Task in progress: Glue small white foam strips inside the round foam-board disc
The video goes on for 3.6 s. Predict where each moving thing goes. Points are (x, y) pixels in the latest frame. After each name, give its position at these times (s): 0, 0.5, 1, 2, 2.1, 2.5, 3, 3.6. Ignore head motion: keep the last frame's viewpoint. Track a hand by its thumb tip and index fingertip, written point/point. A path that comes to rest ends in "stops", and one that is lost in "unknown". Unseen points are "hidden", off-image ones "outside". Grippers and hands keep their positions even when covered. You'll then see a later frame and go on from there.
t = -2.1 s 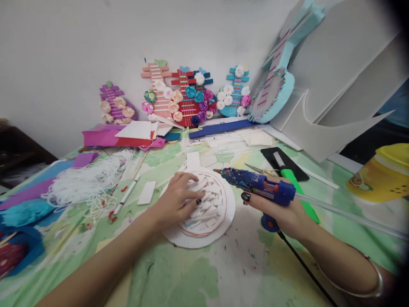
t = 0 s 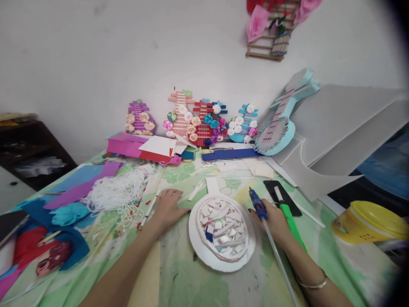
blue hot glue gun: (258, 206) (253, 210) (261, 234) (265, 240) stops
small metal scissors: (270, 210) (270, 210) (270, 210) (266, 205) (266, 204) (263, 198) (269, 180) (216, 200)
long white foam strip: (195, 191) (193, 192) (201, 197) (204, 200) (205, 200) (199, 198) (202, 205) (193, 197)
left hand: (187, 208)/(183, 193) (185, 196)/(186, 197) (191, 199)/(188, 200) (192, 202)/(190, 204) (193, 203)/(192, 205) (188, 198)/(185, 201) (190, 201)/(188, 201) (188, 201)/(189, 200)
right hand: (254, 211)/(255, 206) (258, 219)/(259, 215) (276, 250)/(270, 237) (270, 210)/(273, 205) (270, 208)/(272, 202) (269, 205)/(268, 194) (269, 187)/(267, 178) (208, 197)/(216, 206)

